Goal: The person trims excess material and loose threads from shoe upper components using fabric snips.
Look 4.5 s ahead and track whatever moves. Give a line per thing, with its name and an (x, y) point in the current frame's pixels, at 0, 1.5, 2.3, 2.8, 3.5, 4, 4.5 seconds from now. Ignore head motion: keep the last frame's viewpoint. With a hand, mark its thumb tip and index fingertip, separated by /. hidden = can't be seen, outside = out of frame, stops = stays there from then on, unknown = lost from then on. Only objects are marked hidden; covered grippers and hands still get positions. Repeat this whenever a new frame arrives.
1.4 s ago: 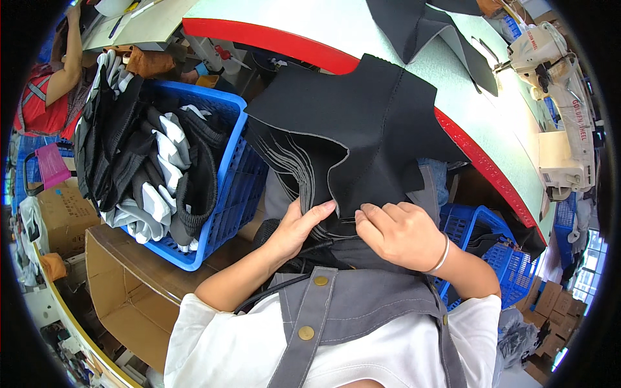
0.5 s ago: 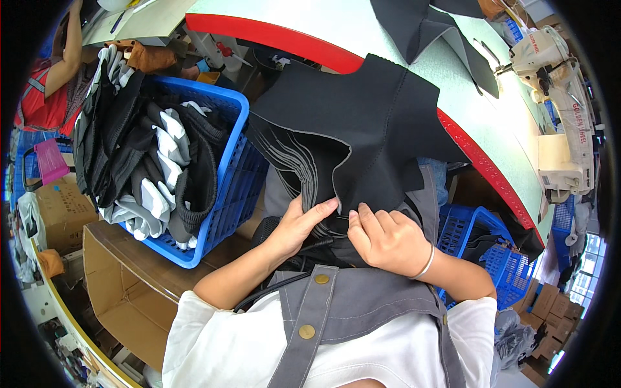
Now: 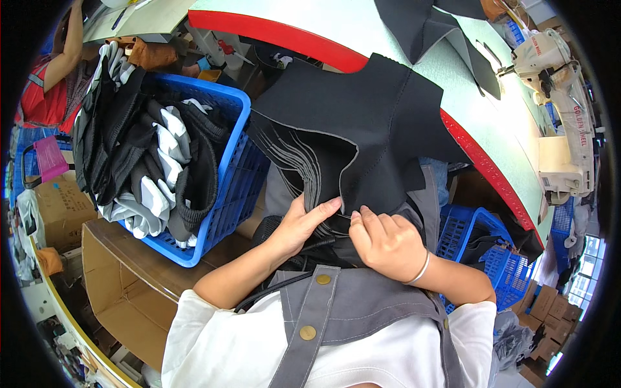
black thread snips: (347, 216) (346, 215) (365, 241) (358, 232) (343, 194) (347, 185) (354, 197)
left hand: (337, 200)/(339, 192) (342, 201)/(342, 193) (341, 200)/(341, 190) (341, 200)/(341, 192) (340, 211)/(342, 194) (332, 201)/(340, 194) (339, 216)/(338, 200)
right hand: (362, 225)/(363, 220) (364, 232)/(357, 213) (357, 244)/(371, 239) (352, 232)/(370, 230) (345, 201)/(350, 186) (346, 198)/(342, 203) (354, 207)/(346, 207)

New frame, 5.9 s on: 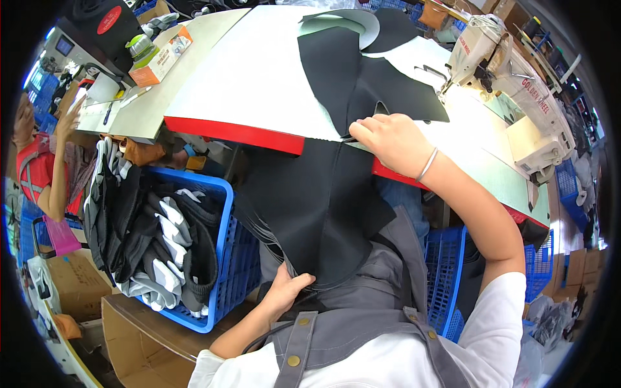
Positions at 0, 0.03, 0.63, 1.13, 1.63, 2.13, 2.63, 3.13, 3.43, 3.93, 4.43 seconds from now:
black thread snips: (351, 140) (353, 138) (346, 132) (355, 120) (354, 116) (302, 266) (322, 288) (340, 135) (331, 139) (339, 137) (313, 142)
stack of black shoe uppers: (312, 213) (312, 213) (314, 216) (311, 214) (316, 212) (300, 202) (307, 208) (305, 211) (304, 212) (305, 214) (301, 217)
black shoe upper: (359, 82) (359, 82) (361, 80) (362, 66) (357, 74) (302, 191) (309, 199) (310, 206) (307, 206) stops
black shoe upper: (380, 27) (380, 27) (380, 27) (380, 27) (380, 27) (380, 27) (380, 27) (380, 27) (380, 27) (380, 27) (346, 78)
left hand: (313, 275)/(311, 254) (313, 275)/(311, 254) (314, 279)/(305, 251) (314, 270)/(308, 243) (303, 255)/(307, 236) (295, 254)/(306, 245) (302, 251)/(303, 238) (301, 267)/(298, 247) (302, 268)/(299, 247) (299, 278)/(295, 248) (296, 283)/(291, 251)
right hand: (367, 140)/(364, 133) (367, 139)/(364, 133) (364, 135)/(358, 128) (366, 112)/(357, 107) (367, 121)/(364, 113) (313, 261)/(309, 255) (326, 278)/(309, 269) (354, 139)/(354, 132) (344, 138)/(344, 132) (351, 139)/(353, 132) (330, 147)/(330, 144)

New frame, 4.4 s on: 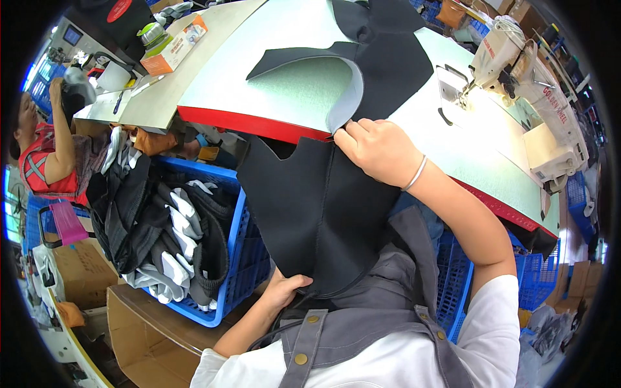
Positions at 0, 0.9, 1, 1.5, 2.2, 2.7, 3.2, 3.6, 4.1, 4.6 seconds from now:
black thread snips: (333, 139) (326, 270) (324, 289) (324, 270) (364, 141) (342, 144) (350, 130) (316, 288) (328, 296) (353, 222)
stack of black shoe uppers: (315, 213) (290, 218) (295, 249) (309, 218) (315, 214) (316, 214) (315, 212) (280, 220) (278, 221) (289, 220)
black shoe upper: (367, 74) (348, 160) (341, 197) (322, 204) (323, 209) (323, 211) (322, 212) hidden hidden hidden
black shoe upper: (374, 17) (374, 17) (374, 17) (374, 17) (374, 17) (374, 17) (376, 68) (333, 185) (333, 198) (330, 189)
left hand: (308, 281)/(304, 248) (297, 258)/(307, 235) (299, 263)/(310, 240) (313, 271)/(307, 240) (311, 271)/(306, 242) (312, 271)/(308, 243) (307, 259)/(309, 235) (301, 263)/(306, 236) (320, 270)/(312, 238) (313, 273)/(307, 239)
right hand: (350, 144)/(351, 142) (343, 250)/(344, 242) (335, 276)/(340, 273) (327, 256)/(310, 243) (374, 151)/(374, 136) (361, 148)/(357, 139) (360, 129)/(357, 117) (331, 274)/(323, 265) (334, 286)/(327, 278) (349, 229)/(338, 206)

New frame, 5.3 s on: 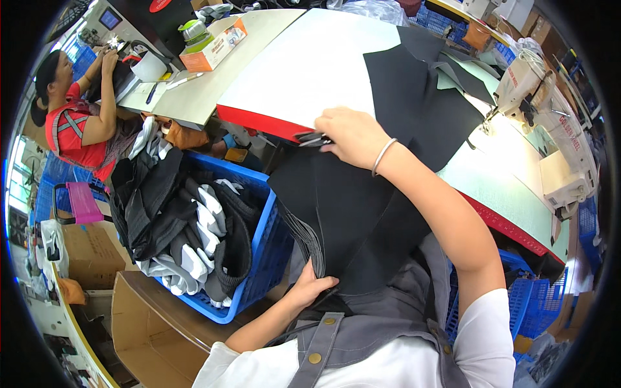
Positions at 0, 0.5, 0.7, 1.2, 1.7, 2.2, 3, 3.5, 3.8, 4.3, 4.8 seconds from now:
black thread snips: (313, 140) (266, 188) (353, 243) (398, 183) (380, 166) (379, 164) (345, 303) (372, 269) (453, 170) (407, 170) (385, 202)
stack of black shoe uppers: (325, 225) (333, 241) (333, 229) (338, 224) (342, 226) (342, 225) (315, 225) (326, 215) (331, 218) (337, 221) (328, 216)
black shoe upper: (419, 109) (419, 109) (419, 109) (419, 109) (419, 109) (411, 110) (365, 200) (357, 192) (354, 206) (360, 212) (338, 198)
black shoe upper: (435, 54) (435, 54) (435, 54) (435, 54) (435, 54) (435, 54) (435, 54) (435, 54) (435, 54) (435, 54) (414, 108)
right hand: (324, 144)/(321, 131) (274, 185)/(264, 172) (354, 234)/(346, 221) (406, 190)/(410, 174) (398, 172)/(397, 167) (395, 168)/(395, 163) (350, 292)/(343, 284) (369, 278)/(361, 266) (446, 178)/(456, 162) (417, 177)/(419, 165) (404, 192)/(400, 178)

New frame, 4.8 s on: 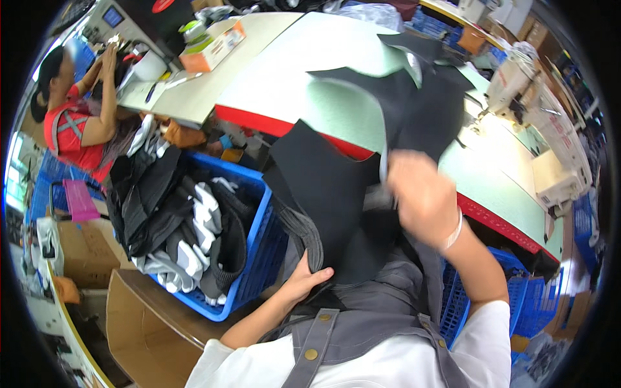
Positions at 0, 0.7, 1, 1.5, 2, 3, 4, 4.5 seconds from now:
black thread snips: (378, 198) (368, 247) (423, 166) (406, 164) (399, 161) (378, 258) (427, 179) (409, 167)
black shoe upper: (408, 109) (348, 194) (345, 199) (346, 206) (347, 207) (321, 192) hidden hidden
black shoe upper: (425, 53) (425, 53) (425, 53) (425, 53) (428, 106) (402, 145) (359, 201) (370, 204)
right hand: (396, 188)/(393, 175) (359, 256)/(355, 247) (424, 176)/(432, 161) (420, 170)/(422, 165) (410, 167)/(414, 163) (391, 222)/(385, 213) (421, 192)/(434, 173) (422, 179)/(423, 170)

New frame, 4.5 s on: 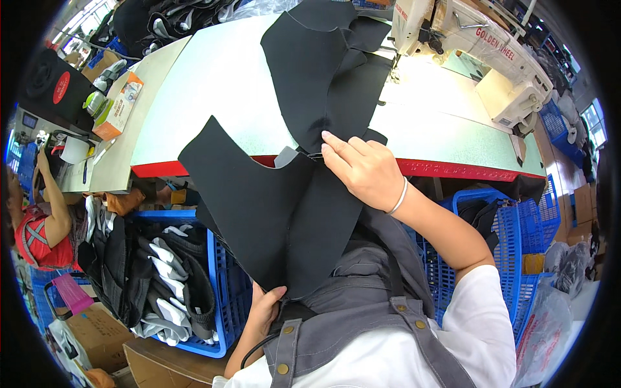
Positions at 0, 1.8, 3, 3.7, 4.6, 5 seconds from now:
black thread snips: (317, 155) (326, 174) (292, 229) (311, 226) (300, 148) (299, 143)
stack of black shoe uppers: (274, 233) (269, 235) (245, 231) (269, 223) stops
black shoe upper: (286, 211) (263, 229) (236, 221) hidden hidden hidden
black shoe upper: (325, 89) (300, 90) (278, 112) (281, 207) (284, 217) (279, 217)
left hand: (284, 289)/(272, 259) (271, 279)/(224, 270) (290, 248)/(298, 218) (285, 275)/(280, 245) (284, 276)/(272, 249) (278, 268)/(273, 246)
right hand: (337, 160)/(334, 151) (333, 167)/(321, 159) (298, 200)/(284, 195) (317, 224)/(307, 215) (320, 151)/(312, 139) (315, 142)/(314, 139)

